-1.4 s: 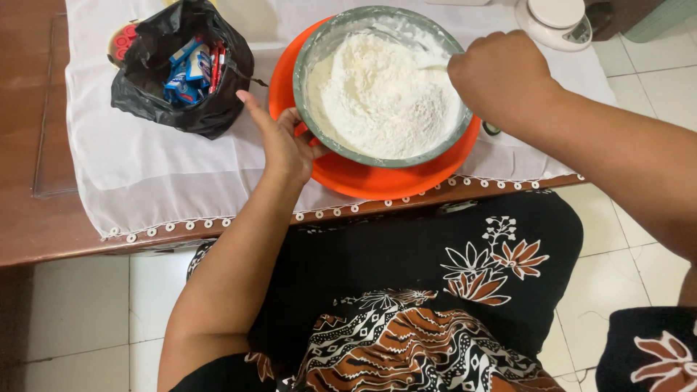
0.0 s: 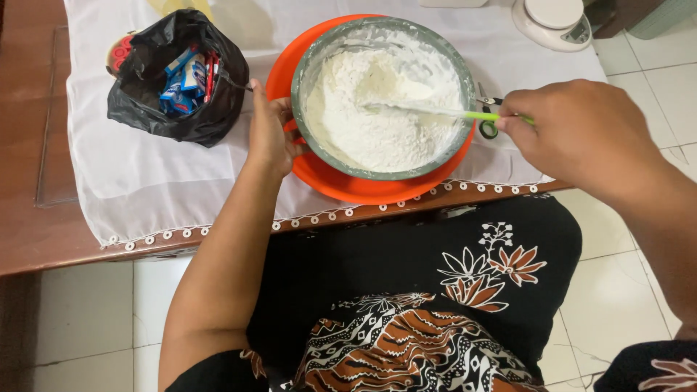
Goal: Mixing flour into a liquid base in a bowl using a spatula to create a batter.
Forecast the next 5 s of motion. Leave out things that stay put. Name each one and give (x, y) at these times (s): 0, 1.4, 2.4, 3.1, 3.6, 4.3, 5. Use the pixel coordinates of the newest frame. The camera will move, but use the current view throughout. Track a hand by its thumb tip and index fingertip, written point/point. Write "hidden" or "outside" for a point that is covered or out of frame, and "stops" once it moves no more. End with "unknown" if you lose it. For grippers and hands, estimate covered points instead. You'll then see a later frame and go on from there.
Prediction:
grey mixing bowl: (384, 98) (374, 102) (386, 102) (380, 107) (370, 101) (384, 104) (383, 101)
green-handled spatula: (449, 112) (437, 72) (446, 112) (432, 64) (437, 75) (438, 97) (428, 115)
left hand: (251, 83)/(300, 107) (226, 116)/(297, 124) (257, 84)/(300, 108) (239, 69)/(293, 104) (220, 110)/(294, 119) (278, 108)/(332, 148) (244, 75)/(298, 103)
right hand: (510, 119)/(516, 125) (503, 94)/(486, 103) (513, 126)/(506, 124) (481, 61)/(485, 72) (503, 97)/(488, 99) (466, 103)/(466, 114) (464, 127)/(473, 132)

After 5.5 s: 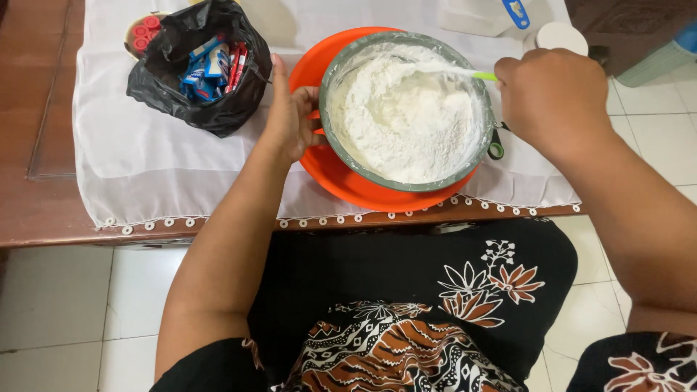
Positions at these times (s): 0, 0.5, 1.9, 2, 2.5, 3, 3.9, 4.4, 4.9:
green-handled spatula: (464, 72) (473, 120) (449, 137) (444, 122) (480, 80) (467, 125) (460, 130) (448, 111) (466, 83)
left hand: (269, 60)/(327, 96) (269, 99)/(334, 123) (286, 75)/(330, 112) (283, 73)/(327, 108) (275, 95)/(339, 118) (324, 121)/(340, 132) (280, 94)/(324, 123) (323, 111)/(339, 117) (272, 97)/(330, 122)
right hand: (514, 83)/(521, 94) (493, 134)/(495, 140) (492, 156)/(487, 160) (494, 145)/(484, 141) (539, 110)/(529, 106) (490, 133)/(489, 144) (501, 150)/(492, 151) (493, 132)/(478, 123) (525, 111)/(511, 108)

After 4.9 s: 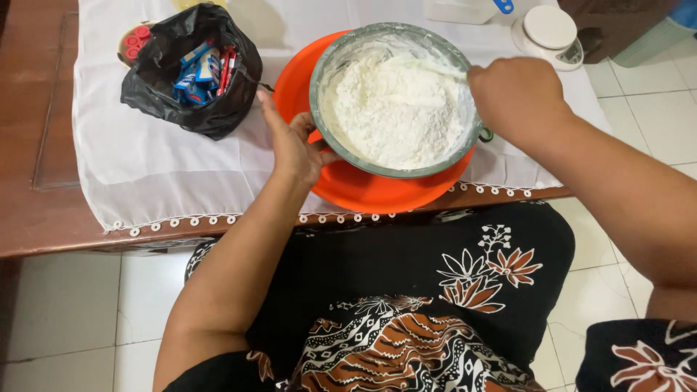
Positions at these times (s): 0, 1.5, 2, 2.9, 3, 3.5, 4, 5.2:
grey mixing bowl: (395, 99) (392, 96) (388, 97) stops
green-handled spatula: (451, 73) (443, 87) (457, 98) (445, 121) (435, 135) (422, 92) (442, 54) (440, 126)
left hand: (257, 98)/(316, 120) (274, 114)/(331, 120) (273, 92)/(313, 119) (268, 90)/(310, 114) (261, 94)/(310, 121) (313, 112)/(346, 156) (266, 78)/(305, 114) (249, 79)/(309, 105)
right hand: (511, 97)/(497, 95) (485, 93)/(488, 101) (488, 113)/(480, 119) (501, 137)/(486, 135) (483, 155)/(465, 147) (471, 101)/(441, 96) (504, 76)/(490, 72) (493, 146)/(473, 144)

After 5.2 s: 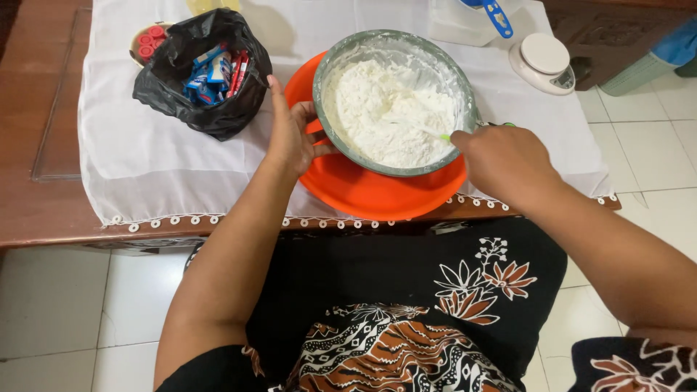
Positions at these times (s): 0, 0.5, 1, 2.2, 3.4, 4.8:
green-handled spatula: (443, 137) (442, 98) (461, 110) (429, 122) (442, 111) (423, 50)
left hand: (266, 80)/(320, 110) (329, 115)/(350, 172) (281, 83)/(320, 123) (281, 83)/(330, 118) (276, 80)/(325, 116) (284, 87)/(328, 125)
right hand: (493, 159)/(474, 155) (486, 98)/(474, 98) (482, 110)/(477, 122) (463, 138)/(449, 131) (489, 141)/(472, 132) (482, 55)/(457, 51)

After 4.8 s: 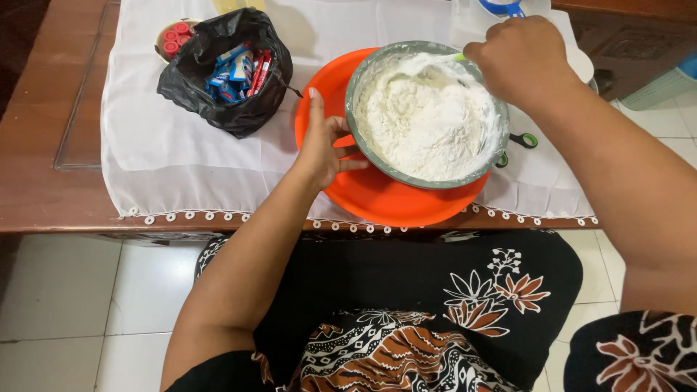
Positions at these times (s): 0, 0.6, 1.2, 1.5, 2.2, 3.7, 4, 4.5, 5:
green-handled spatula: (446, 59) (490, 131) (473, 130) (465, 150) (490, 85) (473, 124) (467, 64) (493, 86) (490, 112)
left hand: (309, 91)/(349, 130) (308, 95)/(351, 127) (304, 82)/(353, 110) (300, 78)/(356, 111) (320, 87)/(354, 121) (315, 92)/(360, 130) (312, 85)/(359, 123) (310, 90)/(354, 128) (300, 105)/(357, 134)
right hand: (507, 66)/(481, 61) (510, 135)/(505, 143) (508, 154)/(494, 143) (502, 165)/(495, 164) (557, 123)/(541, 111) (512, 129)/(496, 126) (517, 64)/(498, 58) (561, 94)/(542, 99) (556, 138)/(533, 143)

